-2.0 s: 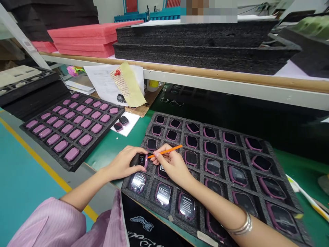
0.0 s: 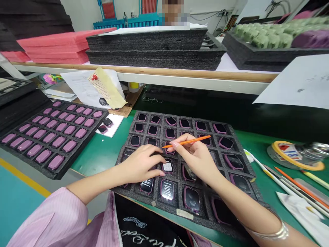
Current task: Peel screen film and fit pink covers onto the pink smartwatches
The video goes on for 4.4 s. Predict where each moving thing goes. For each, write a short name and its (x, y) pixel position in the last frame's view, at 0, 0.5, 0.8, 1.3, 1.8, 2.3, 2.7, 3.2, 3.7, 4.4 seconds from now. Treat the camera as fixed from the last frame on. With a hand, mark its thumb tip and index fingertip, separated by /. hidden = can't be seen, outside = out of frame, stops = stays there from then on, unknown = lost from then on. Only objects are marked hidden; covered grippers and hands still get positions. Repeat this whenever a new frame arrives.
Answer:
orange stick tool: (187, 142) (194, 154) (193, 156) (197, 157) (202, 179) (198, 187) (197, 188) (174, 178) (165, 178) (165, 180)
pink smartwatch: (147, 185) (147, 185) (147, 185) hidden hidden hidden hidden (140, 181) (139, 183) (141, 180)
left hand: (165, 176)/(164, 163) (170, 177)/(169, 168) (170, 178)/(169, 163) (174, 191)/(173, 178) (172, 207)/(173, 193) (170, 203)/(170, 193) (170, 206)/(166, 183) (147, 195)/(147, 183) (146, 196)/(145, 178) (135, 187)/(132, 178)
right hand: (170, 142)/(172, 146) (182, 153)/(182, 158) (179, 156)/(179, 162) (180, 155)/(182, 160) (186, 177)/(184, 181) (183, 183)/(180, 190) (182, 184)/(179, 189) (161, 176)/(159, 179) (155, 177)/(152, 182) (153, 178)/(151, 179)

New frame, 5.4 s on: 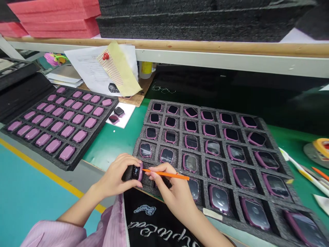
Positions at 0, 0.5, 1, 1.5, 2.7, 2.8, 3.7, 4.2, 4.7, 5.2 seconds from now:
orange stick tool: (166, 174) (226, 191) (324, 222) (301, 193) (288, 176) stops
black foam watch tray: (205, 156) (205, 156) (198, 153) (186, 138) (191, 125) stops
pink smartwatch: (197, 189) (197, 189) (197, 189) (197, 189) (179, 161) (179, 161) (187, 156) (191, 144) (191, 137) (201, 151)
pink smartwatch: (136, 173) (140, 174) (142, 135) stops
pink smartwatch: (307, 230) (307, 230) (307, 230) (307, 230) (267, 180) (253, 179) (218, 164) (206, 155) (220, 152) (215, 156)
pink smartwatch: (255, 214) (255, 214) (255, 214) (255, 214) (255, 214) (255, 214) (202, 159) (193, 152) (202, 147) (199, 151)
pink smartwatch: (193, 189) (193, 189) (193, 189) (193, 189) (193, 189) (193, 189) (193, 189) (176, 144) (178, 139) (175, 144)
left hand: (144, 185)/(141, 166) (139, 181)/(141, 166) (138, 166)/(144, 158) (137, 140)/(137, 132) (173, 159)/(172, 152) (174, 161)/(171, 153) (182, 152)/(177, 149) (187, 142)/(179, 141) (194, 132)/(182, 133) (199, 136)/(200, 142)
right hand: (153, 171)/(150, 173) (209, 180)/(201, 171) (299, 197)/(289, 189) (281, 179)/(265, 168) (271, 190)/(242, 170) (254, 186)/(228, 166) (208, 163)/(196, 148) (197, 157)/(189, 145) (202, 153)/(194, 137) (181, 155)/(184, 126)

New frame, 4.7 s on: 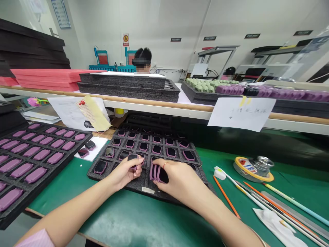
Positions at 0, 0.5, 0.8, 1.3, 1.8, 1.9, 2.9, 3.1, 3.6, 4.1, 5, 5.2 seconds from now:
pink smartwatch: (134, 161) (142, 173) (144, 176) (144, 173) (142, 178) (138, 177) (142, 177) (144, 174) (143, 173) (141, 176) (138, 186) (139, 188)
pink smartwatch: (162, 174) (153, 177) (160, 177) (159, 177) (158, 182) (153, 179) (159, 179) (160, 177) (159, 178) (157, 181) (156, 184) (156, 185)
pink smartwatch: (156, 173) (151, 177) (156, 177) (156, 177) (153, 180) (149, 178) (155, 179) (156, 177) (155, 177) (153, 180) (151, 183) (151, 185)
pink smartwatch: (152, 172) (144, 172) (137, 166) (132, 159) (131, 163) (129, 164) (131, 167) (130, 164) (130, 163) (132, 166) (132, 173) (133, 174)
left hand: (146, 159)/(141, 162) (147, 161)/(152, 168) (144, 162)/(155, 165) (151, 176)/(154, 170) (159, 198)/(159, 180) (159, 189)/(156, 177) (155, 202)/(146, 149) (156, 196)/(157, 165) (149, 174)/(153, 176) (154, 182)/(152, 174) (156, 196)/(155, 174) (154, 195)/(156, 175)
right hand: (158, 180)/(151, 165) (142, 184)/(139, 155) (140, 187)/(144, 151) (140, 185)/(147, 149) (139, 187)/(145, 151) (138, 189)/(140, 153) (139, 188)/(150, 145) (139, 185)/(150, 146) (141, 182)/(150, 147) (141, 184)/(147, 150) (161, 161)/(152, 147) (155, 162)/(143, 155)

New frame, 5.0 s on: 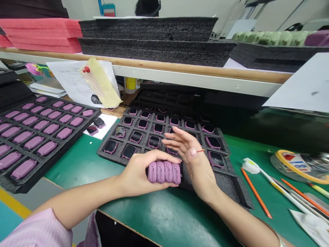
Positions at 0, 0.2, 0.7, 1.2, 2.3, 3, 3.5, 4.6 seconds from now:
pink smartwatch: (153, 172) (153, 174) (155, 172) (149, 162) (143, 166) stops
pink smartwatch: (176, 174) (176, 175) (179, 170) (172, 166) (165, 166) (162, 165) stops
pink smartwatch: (169, 172) (169, 173) (171, 169) (164, 164) (154, 169) (150, 167) (150, 169) (149, 170)
pink smartwatch: (160, 172) (161, 173) (163, 168) (156, 163) (148, 168) (145, 167) (145, 169) (145, 170)
left hand: (177, 188)/(177, 163) (173, 186)/(179, 165) (176, 185)/(178, 153) (180, 180)/(179, 159) (157, 154)/(171, 160) (150, 152)/(173, 160) (151, 155)/(172, 157) (151, 149)/(172, 164)
right hand: (190, 149)/(174, 129) (179, 148)/(159, 138) (150, 181)/(159, 134) (157, 174)/(159, 136) (186, 155)/(188, 163) (160, 176)/(164, 151) (180, 172)/(196, 140) (161, 176)/(165, 153)

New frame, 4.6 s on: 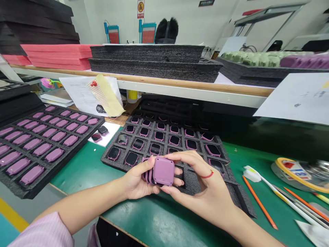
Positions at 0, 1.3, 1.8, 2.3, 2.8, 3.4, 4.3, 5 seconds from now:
pink smartwatch: (163, 171) (178, 175) stops
pink smartwatch: (152, 175) (159, 167) (162, 172) (162, 172) (165, 178) (173, 171) (196, 184) (196, 184)
pink smartwatch: (148, 175) (150, 171) (151, 174) (151, 175) (154, 174) (155, 174) (163, 171) (163, 173)
left hand: (153, 155)/(173, 169) (158, 149)/(167, 168) (160, 152)/(174, 169) (157, 152)/(174, 172) (161, 157)/(170, 176) (162, 158)/(169, 170) (160, 151)/(169, 173) (157, 152)/(177, 171)
right hand: (163, 181)/(166, 159) (163, 170)/(165, 174) (199, 151)/(204, 145) (182, 187)/(165, 184) (157, 185)/(159, 160) (172, 177)/(172, 157) (163, 180)/(167, 180) (203, 148)/(207, 142)

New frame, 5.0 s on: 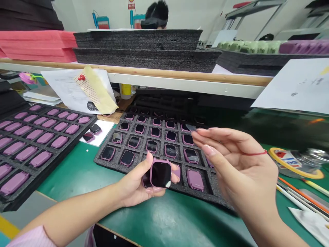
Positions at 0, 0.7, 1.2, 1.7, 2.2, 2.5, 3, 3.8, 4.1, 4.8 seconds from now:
pink smartwatch: (147, 178) (146, 180) (146, 180) (149, 183) (153, 172) (160, 177) (161, 173) (163, 179) (163, 179) (166, 185)
pink smartwatch: (161, 174) (160, 174) (161, 177) (164, 180) (230, 179) (224, 187) stops
left hand: (154, 150)/(176, 169) (154, 152)/(173, 173) (158, 153)/(172, 175) (161, 158)/(175, 182) (167, 157)/(166, 162) (169, 156)/(172, 178) (156, 149)/(171, 172) (157, 152)/(179, 175) (158, 153)/(176, 179) (161, 157)/(172, 178)
right hand: (204, 144)/(208, 137) (172, 197)/(156, 191) (159, 187)/(161, 163) (161, 190)/(161, 165) (223, 184)/(221, 169) (237, 177)/(228, 165) (163, 184)/(169, 183) (201, 155)/(205, 152) (187, 197)/(172, 194) (158, 191)/(159, 168)

